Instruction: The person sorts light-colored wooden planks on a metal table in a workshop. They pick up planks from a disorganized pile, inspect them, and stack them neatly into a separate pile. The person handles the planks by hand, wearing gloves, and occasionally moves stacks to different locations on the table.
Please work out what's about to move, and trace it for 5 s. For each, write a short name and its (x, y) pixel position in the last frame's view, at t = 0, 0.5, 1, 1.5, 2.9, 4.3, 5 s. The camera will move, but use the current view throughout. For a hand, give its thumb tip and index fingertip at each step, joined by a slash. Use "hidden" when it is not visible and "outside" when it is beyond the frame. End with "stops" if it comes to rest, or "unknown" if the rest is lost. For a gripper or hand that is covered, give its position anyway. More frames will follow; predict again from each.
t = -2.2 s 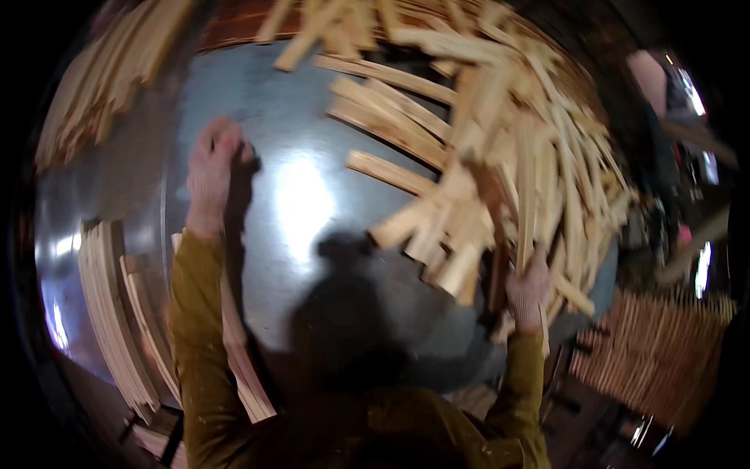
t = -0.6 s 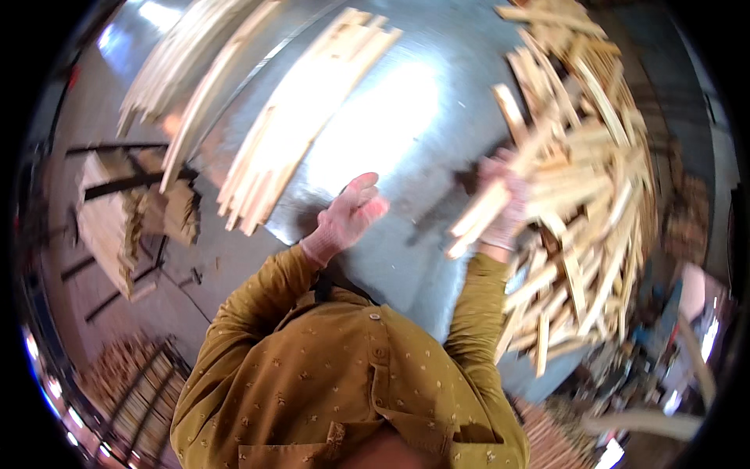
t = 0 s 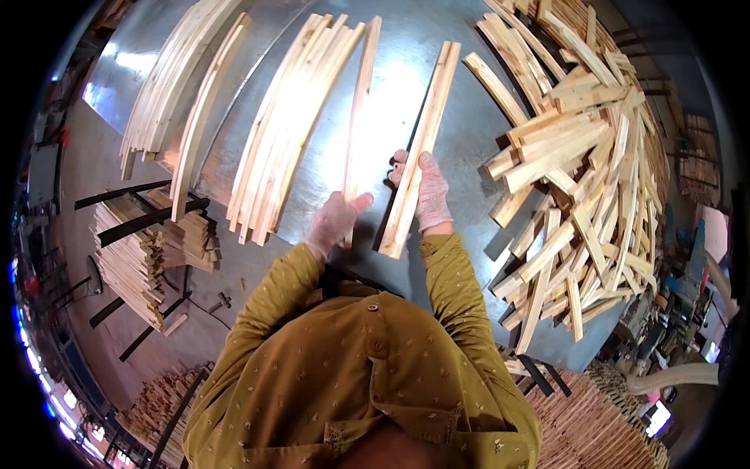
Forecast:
light wooden plank: (360, 129) (310, 131) hidden hidden hidden hidden hidden
pair of light wooden planks: (422, 147) (322, 134) hidden hidden hidden hidden hidden
light wooden plank: hidden hidden hidden (573, 223) (403, 134) (326, 122) hidden
light wooden plank: hidden hidden (567, 154) (547, 146) (463, 128) (379, 141) (346, 122)
light wooden plank: hidden hidden hidden hidden (475, 99) (450, 149) (356, 131)
stack of light wooden planks: (285, 123) (288, 127) (303, 109) stops
left hand: (367, 191)/(354, 203) (252, 178)/(240, 170) (491, 118)/(480, 87) (548, 163)/(544, 114) (358, 191)/(343, 145) (367, 166)/(384, 169) (329, 180)/(305, 152)
right hand: (422, 154)/(407, 154) (317, 166)/(319, 154) (532, 150)/(566, 162) (557, 289)/(582, 275) (385, 177)/(392, 154) (415, 195)/(436, 173) (333, 200)/(348, 186)

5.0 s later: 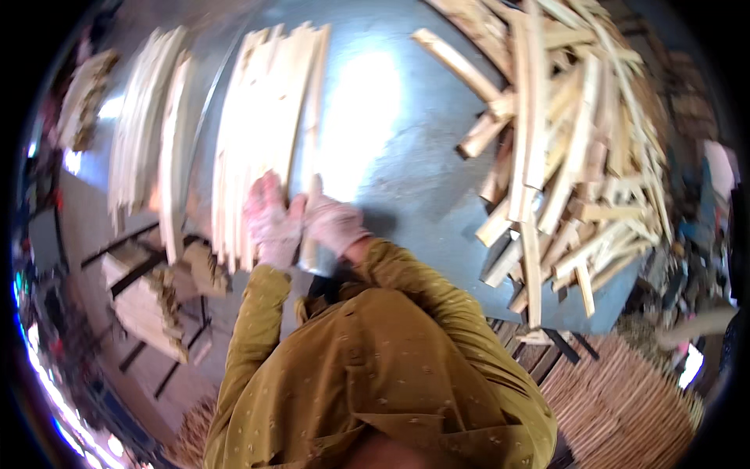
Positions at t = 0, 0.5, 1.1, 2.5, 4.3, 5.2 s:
light wooden plank: (313, 141) (292, 143) (292, 143) hidden hidden hidden
light wooden plank: (537, 94) (514, 110) (355, 122) hidden hidden hidden
light wooden plank: (521, 117) (504, 123) (377, 147) hidden hidden hidden
stack of light wooden planks: (260, 138) (260, 138) (260, 138) (221, 31) (185, 156) (185, 169)
bunch of long wooden planks: (175, 158) (175, 158) (175, 158) (175, 158) (115, 350) (143, 336)
left hand: (299, 196)/(269, 176) (388, 194)/(368, 158) (359, 205)/(360, 199) (162, 34)/outside (127, 345)/(129, 352) (165, 338)/(169, 336)
right hand: (310, 213)/(323, 195) (496, 131)/(510, 111) (401, 188)/(407, 179) outside (182, 168)/(207, 144) (183, 147)/(194, 122)

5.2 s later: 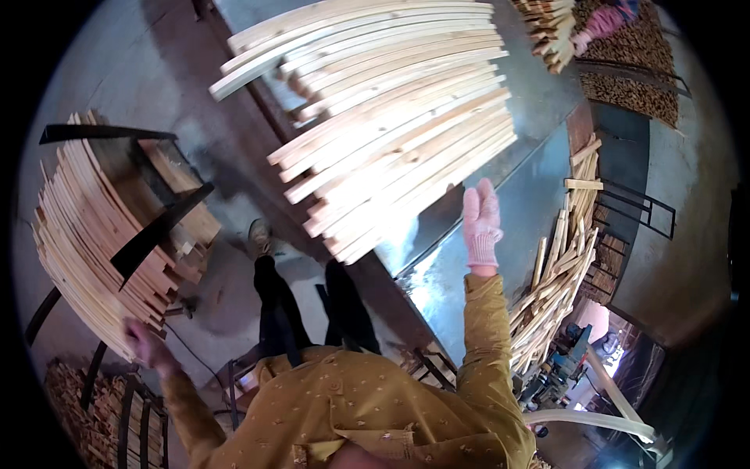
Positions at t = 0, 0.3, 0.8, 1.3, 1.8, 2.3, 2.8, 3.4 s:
stack of light wooden planks: (398, 164) (394, 154) (410, 146) (426, 134) stops
light wooden plank: (431, 197) (427, 188) (435, 194) (552, 181) (485, 336) (446, 417) (446, 398) (495, 419)
light wooden plank: hidden hidden hidden hidden (477, 358) (477, 358) (469, 356) (519, 340)
left hand: (138, 319)/(138, 312) (232, 191)/(248, 178) (251, 175)/(250, 185) (479, 210)/(471, 191) (468, 226)/(459, 205) (481, 377)/(499, 371) (471, 356)/(495, 355) (516, 360)/(511, 348)
right hand: (474, 190)/(488, 179) (510, 80)/(517, 75) (505, 77)/(516, 57) (520, 248)/(525, 239) (433, 377)/(435, 366) (433, 408)/(427, 407) (435, 390)/(428, 388) (499, 400)/(505, 397)

